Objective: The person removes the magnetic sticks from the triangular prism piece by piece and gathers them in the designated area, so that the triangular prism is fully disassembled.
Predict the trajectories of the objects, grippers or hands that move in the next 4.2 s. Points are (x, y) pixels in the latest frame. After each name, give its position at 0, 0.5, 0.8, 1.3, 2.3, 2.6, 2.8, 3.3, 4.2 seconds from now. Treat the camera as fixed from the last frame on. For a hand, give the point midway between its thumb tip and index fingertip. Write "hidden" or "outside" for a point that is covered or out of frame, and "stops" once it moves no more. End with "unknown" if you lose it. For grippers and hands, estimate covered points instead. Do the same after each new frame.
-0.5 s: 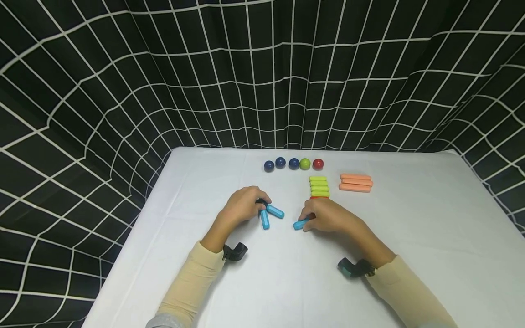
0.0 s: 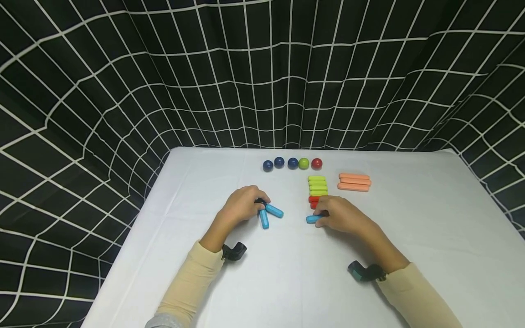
short light blue magnetic stick: (274, 210) (274, 210) (276, 213) (278, 213) (276, 211) (280, 217) (285, 219) (296, 221) (319, 221)
right hand: (320, 223) (326, 217) (327, 216) (316, 216) (280, 213) (283, 216) (288, 220) (300, 223) (322, 224)

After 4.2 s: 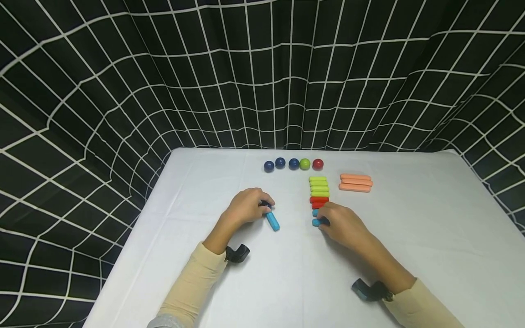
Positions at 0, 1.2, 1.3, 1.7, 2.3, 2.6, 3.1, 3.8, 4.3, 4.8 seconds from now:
short light blue magnetic stick: (272, 220) (278, 217) (279, 216) (280, 213) (279, 214) (279, 215) (281, 219) (313, 229) (319, 232) (320, 227)
right hand: (324, 225) (284, 217) (281, 217) (281, 213) (282, 214) (282, 215) (285, 219) (318, 231) (324, 234) (327, 229)

